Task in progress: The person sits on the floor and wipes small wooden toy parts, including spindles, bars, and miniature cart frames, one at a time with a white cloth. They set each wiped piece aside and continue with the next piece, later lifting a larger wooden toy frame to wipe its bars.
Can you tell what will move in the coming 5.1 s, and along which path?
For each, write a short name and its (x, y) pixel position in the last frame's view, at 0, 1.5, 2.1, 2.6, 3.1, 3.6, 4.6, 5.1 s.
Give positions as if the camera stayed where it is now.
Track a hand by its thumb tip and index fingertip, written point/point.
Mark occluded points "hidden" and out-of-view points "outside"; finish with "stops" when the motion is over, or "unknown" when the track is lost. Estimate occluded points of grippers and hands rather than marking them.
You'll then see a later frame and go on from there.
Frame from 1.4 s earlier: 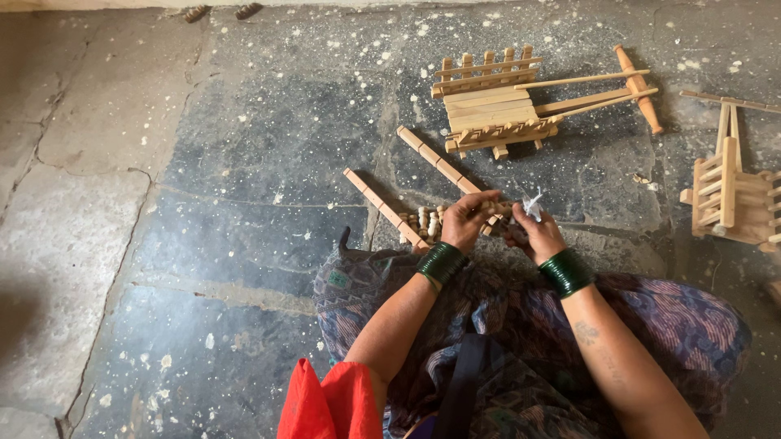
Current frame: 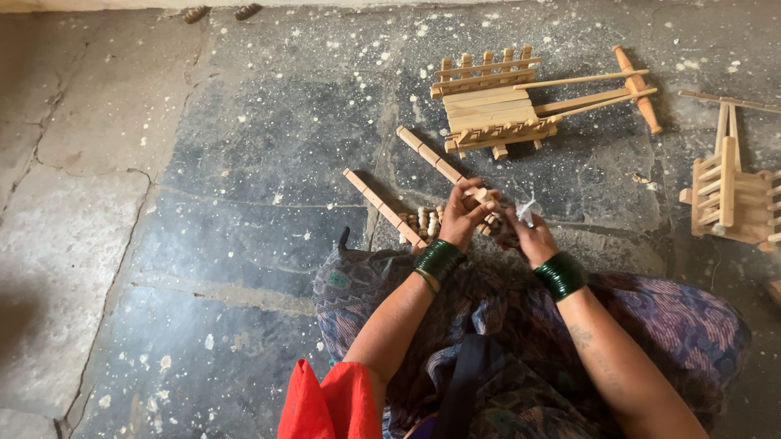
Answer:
white cloth: (524, 213) (532, 207) (528, 212) (527, 214) (531, 210) (514, 216) (500, 222) (606, 161)
small turned wooden spindle: (484, 196) (500, 216) (493, 211) (489, 210) (497, 212) (484, 213) (473, 217) hidden
left hand: (488, 205)/(481, 184) (501, 218)/(502, 211) (496, 214)/(498, 206) (492, 208)/(485, 208) (501, 214)/(500, 205) (488, 209)/(483, 208) (479, 220)/(471, 199) (483, 232)/(484, 214)
right hand: (512, 211)/(497, 209) (517, 206)/(509, 213) (513, 206)/(506, 207) (512, 207)/(508, 204) (517, 207)/(508, 206) (502, 215)/(502, 202) (495, 226)/(494, 208) (603, 172)/(607, 151)

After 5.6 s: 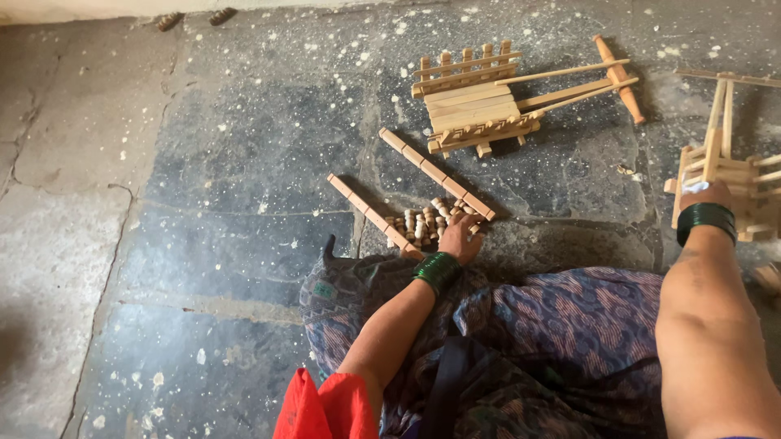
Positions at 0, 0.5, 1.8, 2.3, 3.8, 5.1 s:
white cloth: (696, 188) (715, 155) (517, 226) (511, 230) (524, 230) (530, 229)
wooden toy cart frame with thin crossbar: (727, 185) (720, 115) (462, 164) (467, 171) (471, 191) (477, 192)
left hand: (481, 235)/(483, 215) (481, 235)/(482, 216) (437, 183)/(434, 173) (455, 184)/(444, 165) (444, 195)/(404, 169) (431, 183)/(410, 153)
right hand: (687, 195)/(698, 184) (696, 144)/(713, 132) (518, 223)/(504, 203) (507, 227)/(499, 212) (525, 230)/(518, 220) (535, 230)/(523, 217)

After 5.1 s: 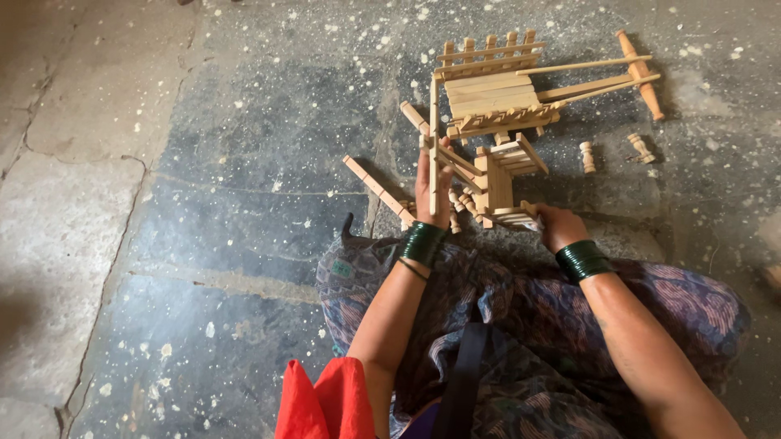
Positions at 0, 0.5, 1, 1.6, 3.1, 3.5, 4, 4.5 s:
white cloth: (539, 223) (541, 221) (540, 225) (551, 129) (431, 158) (446, 86) (429, 185) (471, 199)
left hand: (445, 170)/(426, 140) (437, 155)/(435, 129) (432, 152)/(428, 120) (421, 153)/(423, 130) (417, 149)/(421, 129) (415, 146)/(430, 130) (408, 147)/(424, 134) (403, 142)/(419, 126)
right hand: (544, 224)/(532, 211) (544, 227)/(532, 208) (546, 226)/(530, 211) (565, 92)/(553, 104) (432, 163)/(429, 153) (447, 88)/(442, 73) (426, 183)/(424, 175) (468, 203)/(472, 184)

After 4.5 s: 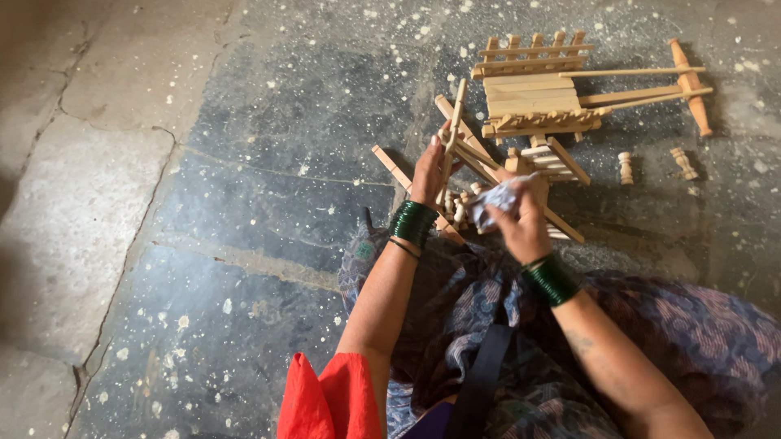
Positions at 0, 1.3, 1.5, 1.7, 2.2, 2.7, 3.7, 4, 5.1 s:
white cloth: (498, 201) (491, 179) (470, 177) (487, 183) (472, 180) (473, 176) (593, 209) (566, 220) (537, 209)
left hand: (433, 136)/(450, 122) (448, 149)/(442, 123) (446, 150)/(440, 122) (446, 150)/(440, 121) (444, 150)/(438, 123) (446, 149)/(440, 122) (442, 152)/(439, 130) (439, 151)/(435, 129) (429, 147)/(438, 142)
right hand: (494, 205)/(501, 186) (501, 188)/(488, 171) (486, 193)/(464, 171) (496, 199)/(484, 182) (482, 188)/(469, 175) (486, 185)/(469, 173) (595, 217)/(592, 194) (569, 231)/(562, 214) (538, 224)/(533, 209)

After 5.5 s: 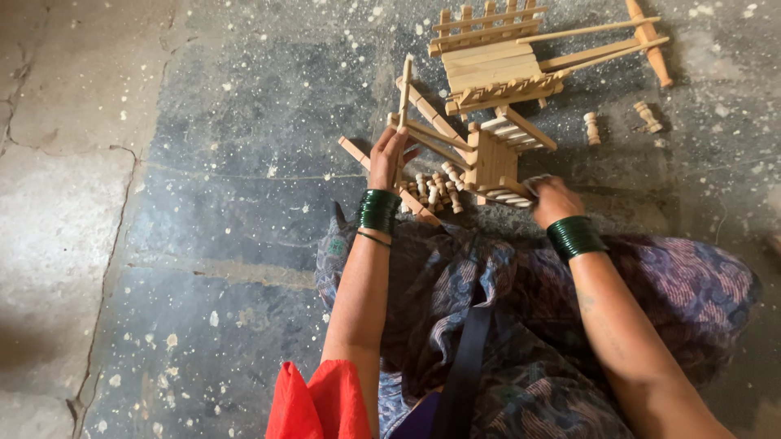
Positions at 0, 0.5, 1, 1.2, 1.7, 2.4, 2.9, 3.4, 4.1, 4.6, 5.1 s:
white cloth: (533, 185) (534, 190) (524, 184) (542, 188) (512, 108) (512, 115) (576, 141) (510, 146) (498, 157) (509, 120) (444, 131)
right hand: (536, 206)/(526, 185) (534, 208)/(530, 186) (530, 202)/(517, 185) (551, 202)/(537, 181) (520, 121)/(506, 103) (520, 134)/(510, 116) (559, 138)/(561, 130) (511, 143)/(508, 143) (489, 165)/(488, 161) (504, 124)/(508, 110) (446, 140)/(441, 125)

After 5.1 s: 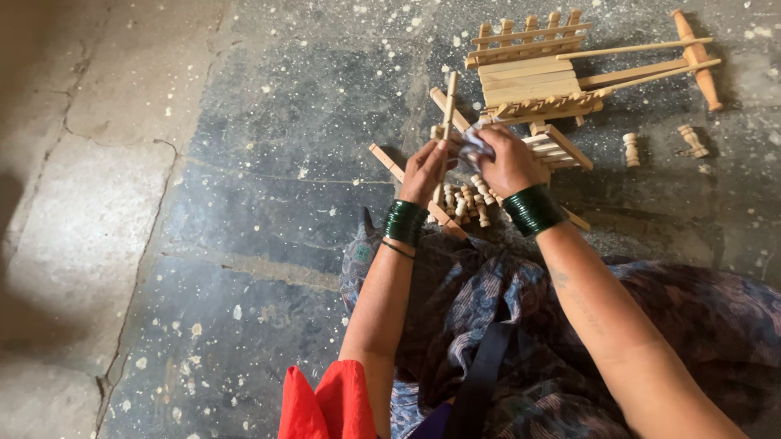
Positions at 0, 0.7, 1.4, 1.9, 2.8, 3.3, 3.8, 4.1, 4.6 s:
white cloth: (475, 143) (491, 164) (500, 163) (488, 157) (493, 150) (509, 162) (487, 149) (507, 162) (507, 162)
right hand: (476, 153)/(472, 137) (499, 172)/(488, 155) (502, 164)/(493, 157) (497, 168)/(490, 154) (491, 164)/(486, 150) (509, 173)/(504, 156) (487, 161)/(483, 144) (505, 173)/(503, 158) (511, 167)/(501, 157)

